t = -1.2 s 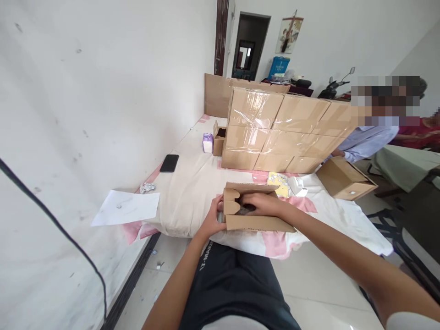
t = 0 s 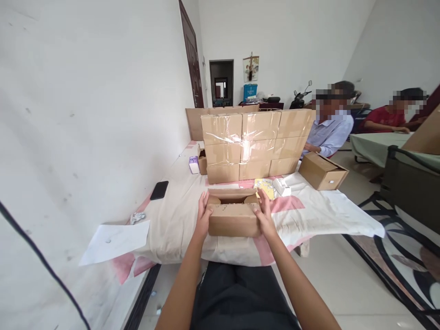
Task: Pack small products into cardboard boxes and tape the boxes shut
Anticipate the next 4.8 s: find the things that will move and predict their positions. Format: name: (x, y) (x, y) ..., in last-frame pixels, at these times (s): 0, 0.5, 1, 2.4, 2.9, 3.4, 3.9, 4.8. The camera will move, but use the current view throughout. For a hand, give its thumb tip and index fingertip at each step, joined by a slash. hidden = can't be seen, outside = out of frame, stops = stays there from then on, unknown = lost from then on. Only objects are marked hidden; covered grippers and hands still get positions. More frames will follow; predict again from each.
small cardboard box with torn seam: (234, 213) (235, 209) (235, 205) (233, 203) stops
left hand: (210, 207)/(205, 191) (226, 209)/(229, 200) (231, 210)/(233, 197) (229, 211)/(230, 199) (229, 210)/(230, 197) stops
right hand: (254, 206)/(256, 192) (257, 200)/(248, 200) (288, 187)/(288, 180) (280, 191)/(286, 180) (284, 180)/(288, 180) (283, 182)/(285, 182) (283, 179)/(284, 182) (287, 185)/(289, 183)

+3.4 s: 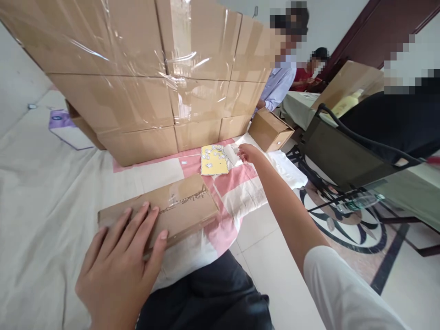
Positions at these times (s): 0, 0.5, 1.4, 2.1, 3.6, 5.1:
right hand: (237, 148)/(239, 149) (237, 145)/(238, 148) (242, 153)/(244, 150) (245, 151)/(245, 149) (246, 151)/(249, 154) (242, 158)/(248, 158)

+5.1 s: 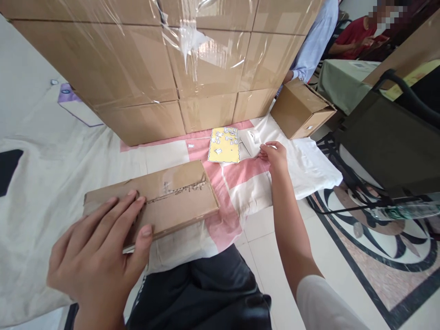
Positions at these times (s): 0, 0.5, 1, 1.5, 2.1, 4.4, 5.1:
small cardboard box with torn seam: (155, 202) (156, 203) (156, 202) (155, 201) (154, 201) (167, 197) (169, 202)
left hand: (145, 222)/(141, 195) (146, 221)/(143, 195) (145, 221)/(141, 195) (146, 221)/(142, 195) (144, 221)/(139, 196) (145, 210)/(134, 180) (147, 210)/(144, 187)
right hand: (259, 145)/(267, 145) (260, 144)/(268, 145) (262, 146)/(267, 144) (266, 148)/(270, 144) (266, 145)/(270, 150) (260, 147)/(267, 155) (264, 147)/(269, 156)

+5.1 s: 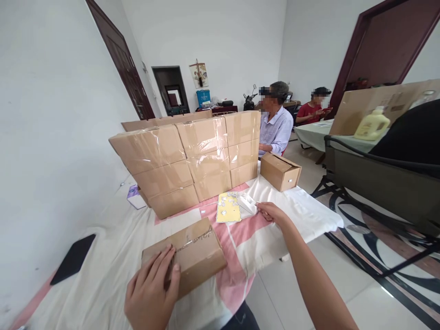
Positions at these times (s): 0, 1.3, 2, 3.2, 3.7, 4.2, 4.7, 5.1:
small cardboard box with torn seam: (187, 255) (187, 256) (179, 269) (179, 269) (179, 269) (179, 269) (179, 269) (178, 263)
strip of clear tape: hidden (263, 213) (206, 270) (198, 291) (142, 287) (147, 295) (141, 288) (155, 266)
left hand: (173, 265)/(174, 245) (173, 265)/(172, 248) (198, 271)/(198, 259) (191, 284)/(199, 289) (123, 270)/(136, 280) (136, 287)/(147, 289) (128, 274)/(132, 283) (152, 267)/(151, 265)
right hand: (255, 204)/(262, 209) (264, 210)/(262, 214) (201, 272)/(195, 265) (193, 294)/(195, 265) (192, 290)/(192, 290) (145, 318)/(159, 326) (182, 266)/(184, 273) (181, 249)/(184, 233)

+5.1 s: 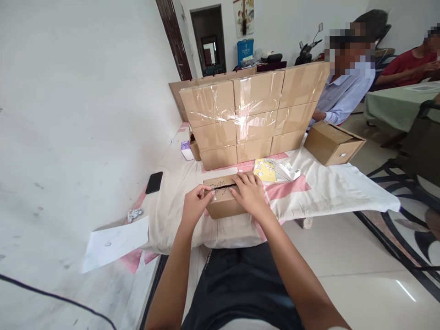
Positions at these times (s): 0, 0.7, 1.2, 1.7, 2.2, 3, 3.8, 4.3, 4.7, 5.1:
strip of clear tape: (214, 193) (206, 187) (209, 188) (206, 190) (207, 190) (207, 190) (203, 193) (201, 196) stops
left hand: (212, 192)/(210, 192) (205, 190)/(203, 190) (209, 191)/(206, 186) (209, 191)/(206, 182) (207, 187)/(204, 181) (212, 189)/(209, 184) (198, 182)/(202, 181) (196, 182)/(202, 182) unknown
right hand: (231, 187)/(232, 178) (232, 187)/(232, 179) (232, 187)/(232, 179) (232, 187)/(230, 181) (232, 187)/(230, 182) (230, 187)/(228, 183) (278, 155)/(272, 155) (273, 164)/(266, 165) (269, 159)/(264, 158) (271, 155)/(269, 150)

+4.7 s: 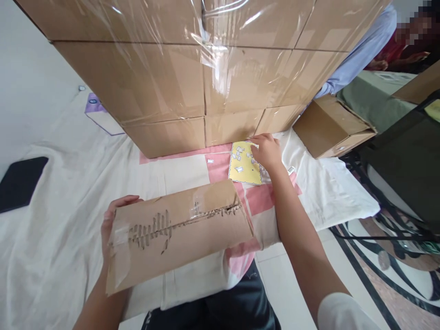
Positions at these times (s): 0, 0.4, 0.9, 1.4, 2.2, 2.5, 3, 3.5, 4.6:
small piece of clear tape: hidden (260, 138) (252, 141) (253, 140) (255, 139) (251, 141) (254, 139) (250, 140) (259, 133)
right hand: (254, 146)/(248, 143) (261, 141)/(257, 131) (252, 143)/(247, 142) (256, 140)/(253, 140) (259, 139)/(253, 139) (255, 141)/(251, 140) (257, 139)/(255, 139) (251, 138)/(252, 140) (266, 135)/(259, 147)

